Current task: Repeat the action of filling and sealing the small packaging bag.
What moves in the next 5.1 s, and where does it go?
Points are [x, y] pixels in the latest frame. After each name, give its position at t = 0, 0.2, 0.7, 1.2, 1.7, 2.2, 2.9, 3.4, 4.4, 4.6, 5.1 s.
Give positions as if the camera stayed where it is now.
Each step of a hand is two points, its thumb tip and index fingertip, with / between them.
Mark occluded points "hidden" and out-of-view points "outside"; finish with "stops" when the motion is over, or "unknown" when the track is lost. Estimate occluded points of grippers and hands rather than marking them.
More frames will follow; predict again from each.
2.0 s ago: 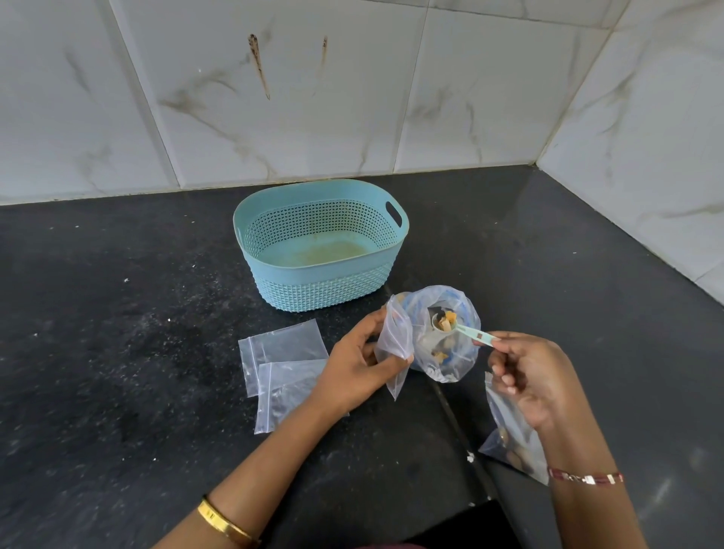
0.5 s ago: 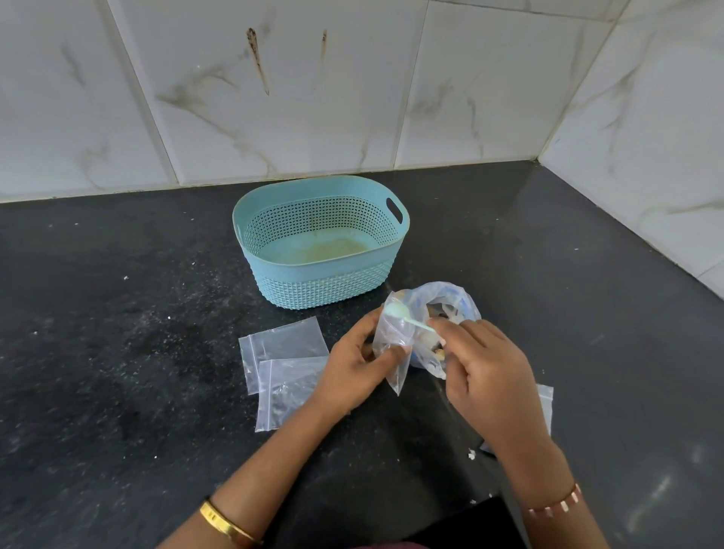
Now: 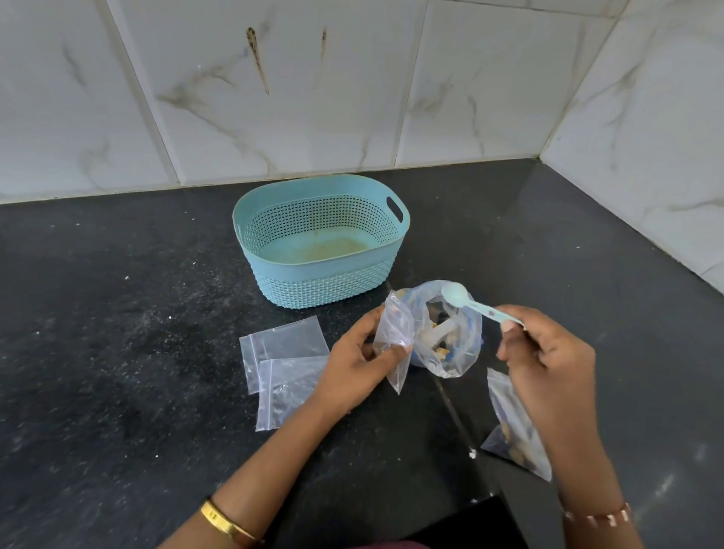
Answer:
mint green plastic measuring spoon: [475, 306] [471, 355] [455, 321] [465, 325] [441, 311] [434, 317] [447, 333] [465, 329] [438, 316] [419, 321] [403, 317]
small clear zip bag: [395, 338] [393, 337] [394, 338] [394, 338] [391, 337] [392, 336] [403, 326] [406, 332] [399, 340] stops
left hand: [403, 348]/[401, 308] [402, 347]/[400, 307] [403, 347]/[399, 307] [404, 348]/[400, 308] [403, 346]/[400, 307] [403, 347]/[401, 307] [420, 336]/[419, 307] [414, 345]/[410, 299] [406, 349]/[406, 316] [402, 349]/[406, 319] [401, 350]/[409, 321]
right hand: [505, 319]/[485, 312] [507, 369]/[482, 359] [500, 342]/[475, 332] [491, 346]/[470, 332] [452, 348]/[442, 326] [455, 361]/[446, 334] [469, 337]/[451, 329] [488, 338]/[472, 332] [476, 318]/[455, 312] [453, 320]/[431, 309] [460, 329]/[432, 317]

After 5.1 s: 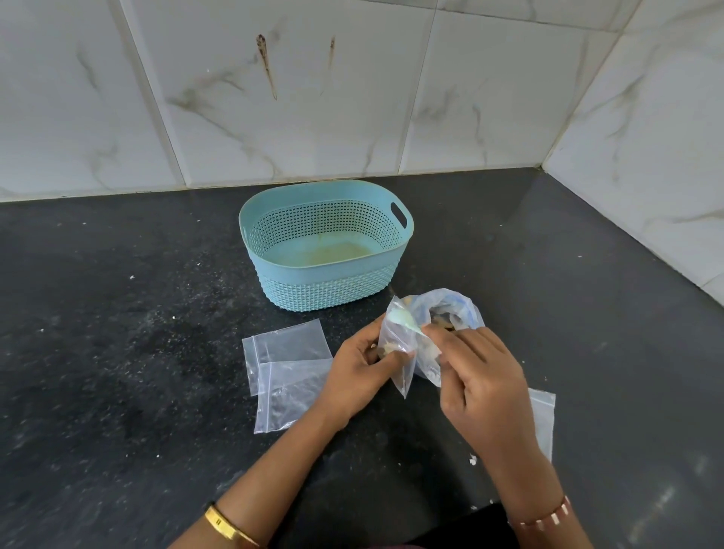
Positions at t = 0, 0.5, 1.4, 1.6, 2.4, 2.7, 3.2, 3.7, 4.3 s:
mint green plastic measuring spoon: [407, 321] [478, 318] [440, 326] stops
small clear zip bag: [399, 344] [399, 344] [403, 348] [407, 352] [404, 388] [403, 384] [396, 371] [408, 390] [474, 423]
left hand: [403, 355]/[412, 326] [407, 355]/[409, 322] [414, 364]/[405, 323] [427, 372]/[400, 321] [400, 367]/[406, 367] [405, 367]/[397, 374] [405, 352]/[398, 354] [399, 361]/[398, 362] [464, 389]/[481, 400]
right hand: [464, 334]/[436, 323] [520, 338]/[503, 320] [427, 359]/[431, 363] [434, 360]/[435, 359] [438, 371]/[441, 374] [425, 365]/[429, 370] [419, 349]/[419, 354] [422, 370]/[423, 375] [494, 414]/[488, 418]

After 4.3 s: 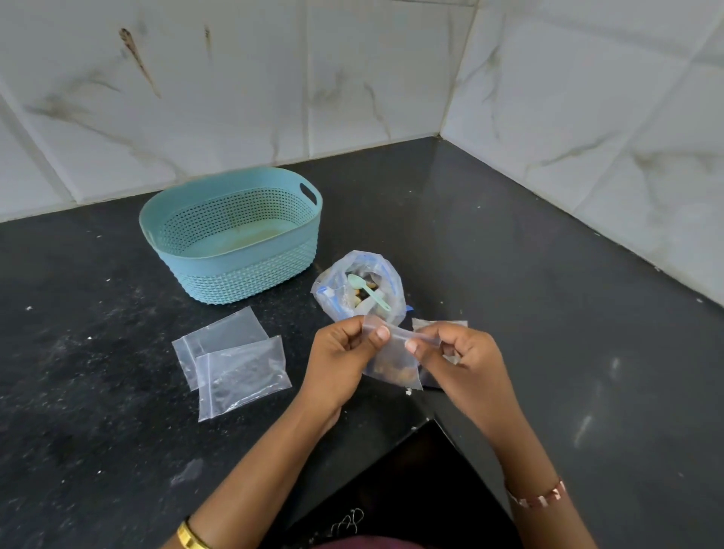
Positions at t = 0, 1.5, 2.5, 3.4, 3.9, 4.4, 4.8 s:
small clear zip bag: [395, 354] [440, 366] [426, 340] stops
small clear zip bag: [242, 376] [242, 376] [246, 373] [272, 331] [288, 332] [295, 332] [299, 325]
left hand: [383, 329]/[396, 332] [359, 331]/[376, 326] [202, 373]/[209, 365] [285, 334]/[290, 346] [299, 328]/[298, 336] [282, 329]/[274, 338] [283, 332]/[293, 313]
right hand: [408, 341]/[403, 344] [422, 316]/[422, 303] [268, 373]/[268, 354] [274, 357]/[281, 356] [313, 327]/[317, 338] [306, 315]/[305, 316] [316, 318]/[314, 314]

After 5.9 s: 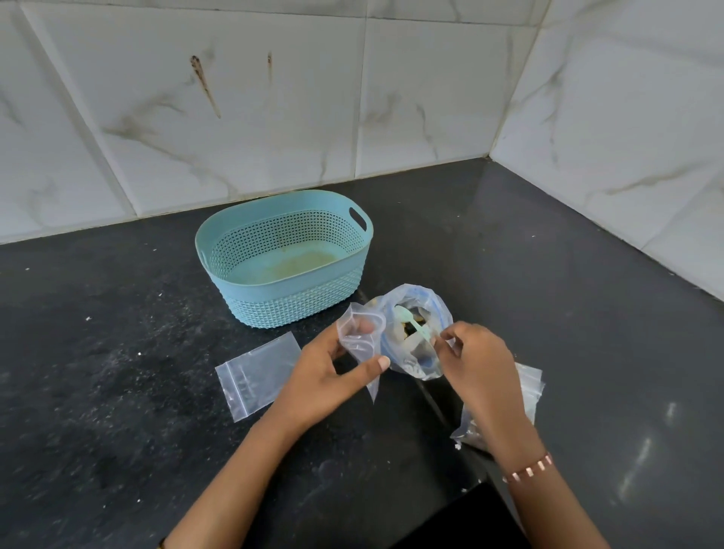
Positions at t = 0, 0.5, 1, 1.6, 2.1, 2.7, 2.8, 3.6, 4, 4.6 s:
mint green plastic measuring spoon: [413, 323] [414, 325] [415, 326] [414, 322] [411, 333] [426, 333] [429, 332] [445, 323] [413, 330] [377, 324]
small clear zip bag: [363, 343] [363, 350] [369, 351] [375, 357] [374, 351] [372, 339] [369, 342] [370, 357] stops
left hand: [389, 364]/[380, 327] [380, 364]/[378, 334] [387, 365]/[384, 334] [396, 365]/[396, 341] [387, 353]/[394, 334] [392, 350]/[388, 327] [389, 354]/[385, 330] [388, 371]/[377, 337] stops
right hand: [437, 332]/[441, 333] [426, 342]/[433, 339] [428, 337]/[437, 339] [429, 358]/[426, 347] [429, 333]/[417, 326] [439, 333]/[431, 332] [440, 332]/[433, 332] [470, 326]/[458, 329] [437, 324]/[427, 328] [419, 339]/[401, 331]

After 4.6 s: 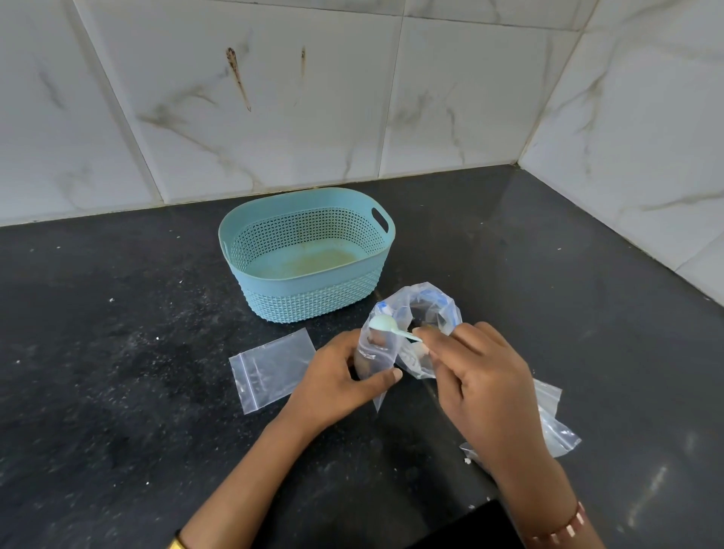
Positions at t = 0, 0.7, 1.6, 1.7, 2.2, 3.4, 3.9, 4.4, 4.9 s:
mint green plastic measuring spoon: [394, 328] [429, 322] [420, 331] [424, 328] [420, 335] [446, 330] [460, 326] [394, 329] [402, 324]
left hand: [401, 372]/[393, 340] [393, 363]/[391, 337] [387, 353]/[395, 336] [387, 353]/[394, 336] [382, 352]/[391, 334] [394, 365]/[392, 342] [405, 371]/[399, 346] stops
right hand: [437, 348]/[417, 338] [446, 350]/[440, 348] [447, 351]/[437, 357] [452, 357]/[442, 359] [441, 337]/[427, 336] [470, 337]/[460, 337] [487, 333]/[473, 335] [435, 349]/[414, 336] [447, 339]/[426, 328]

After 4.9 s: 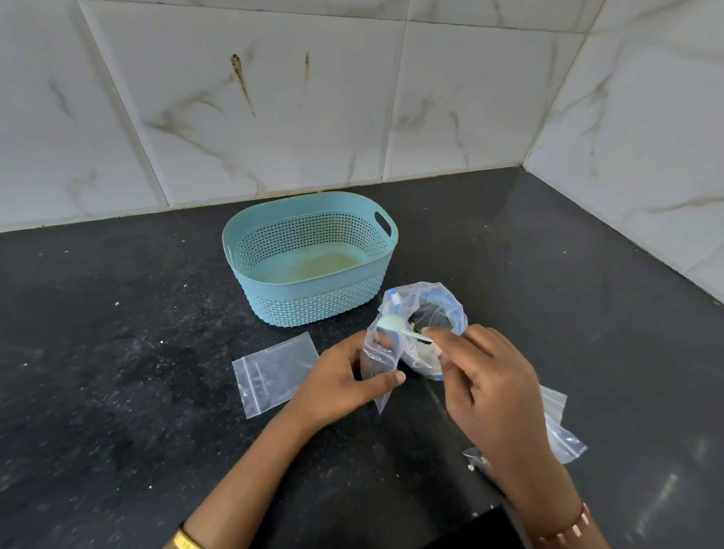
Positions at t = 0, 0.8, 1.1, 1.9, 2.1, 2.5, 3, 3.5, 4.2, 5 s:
mint green plastic measuring spoon: [404, 329] [426, 332] [429, 341] [447, 335] [456, 335] [457, 328] [404, 334] [454, 319] [435, 330] [424, 340]
left hand: [404, 376]/[400, 344] [400, 361]/[395, 342] [400, 360]/[404, 341] [400, 366]/[395, 341] [408, 371]/[403, 338] [411, 373]/[407, 342] [410, 370]/[405, 338] [406, 371]/[402, 342] [406, 373]/[403, 344] [412, 386]/[402, 350]
right hand: [449, 345]/[429, 334] [442, 338]/[437, 333] [448, 336]/[435, 336] [472, 344]/[461, 343] [484, 346]/[469, 346] [486, 335]/[470, 333] [456, 348]/[436, 329] [488, 327]/[473, 321] [469, 348]/[454, 333] [412, 364]/[410, 362]

